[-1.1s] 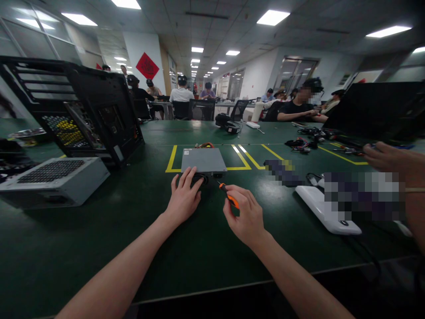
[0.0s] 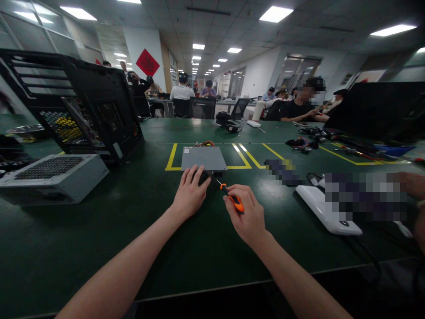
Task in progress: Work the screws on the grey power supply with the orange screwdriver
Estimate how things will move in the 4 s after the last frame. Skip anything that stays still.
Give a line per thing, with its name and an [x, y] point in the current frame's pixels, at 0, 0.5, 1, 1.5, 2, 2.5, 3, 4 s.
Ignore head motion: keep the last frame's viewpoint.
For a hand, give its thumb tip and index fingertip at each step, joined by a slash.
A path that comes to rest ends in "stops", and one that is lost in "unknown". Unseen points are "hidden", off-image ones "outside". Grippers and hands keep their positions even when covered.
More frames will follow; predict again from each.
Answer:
orange and black screwdriver: [229, 194] [228, 196] [226, 198] [226, 197] [227, 197] [226, 197] [227, 197] [240, 201]
right hand: [227, 201]/[227, 196] [226, 202]/[228, 198] [222, 203]/[224, 201] [224, 202]/[224, 196] [224, 203]/[224, 200] [224, 202]/[226, 196] [224, 202]/[222, 196] [238, 196]/[237, 196]

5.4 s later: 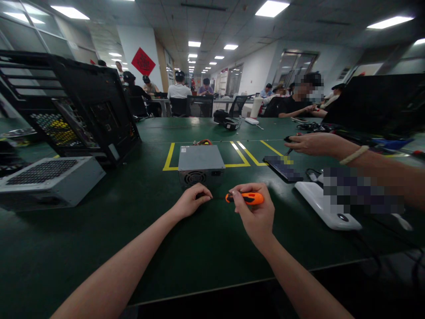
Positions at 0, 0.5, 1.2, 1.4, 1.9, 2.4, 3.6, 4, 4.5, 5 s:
orange and black screwdriver: [238, 198] [238, 200] [248, 193] [247, 194] [244, 193] [238, 195] [242, 187] stops
left hand: [209, 197]/[211, 198] [208, 196]/[210, 194] [209, 195]/[209, 187] [209, 195]/[210, 187] [209, 196]/[210, 187] [209, 196]/[211, 187] [197, 185]/[203, 176] stops
right hand: [235, 194]/[242, 193] [238, 194]/[234, 196] [246, 190]/[243, 194] [243, 192]/[240, 193] [239, 191]/[236, 193] [234, 193]/[235, 194] [241, 193]/[245, 189] [241, 192]/[243, 184] stops

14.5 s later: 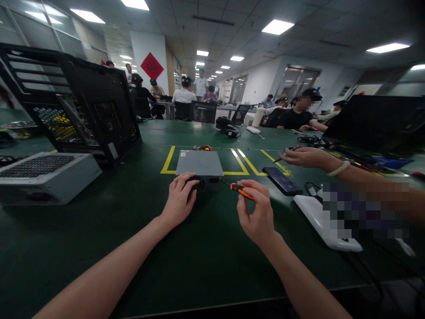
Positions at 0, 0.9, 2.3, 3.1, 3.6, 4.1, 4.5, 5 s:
orange and black screwdriver: [238, 190] [239, 188] [239, 191] [238, 193] [235, 200] [235, 205] stops
right hand: [240, 199]/[242, 190] [240, 199]/[239, 192] [240, 200]/[242, 191] [236, 201]/[239, 193] [233, 210]/[231, 209] [230, 211]/[228, 208] [229, 213]/[227, 210] [227, 214]/[228, 209]

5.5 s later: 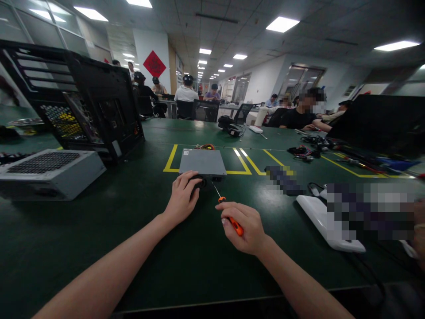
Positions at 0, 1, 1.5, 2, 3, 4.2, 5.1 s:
orange and black screwdriver: [226, 209] [254, 204] [229, 223] [227, 224] [231, 218] [231, 208] [234, 207]
left hand: [197, 190]/[203, 181] [221, 212]/[224, 211] [204, 188]/[207, 190] [206, 189]/[206, 190] [202, 185]/[207, 187] [203, 188]/[207, 188] [218, 183]/[224, 183]
right hand: [226, 222]/[223, 223] [259, 208]/[251, 213] [230, 243]/[227, 243] [229, 244]/[224, 244] [228, 233]/[225, 232] [229, 219]/[225, 218] [231, 216]/[226, 215]

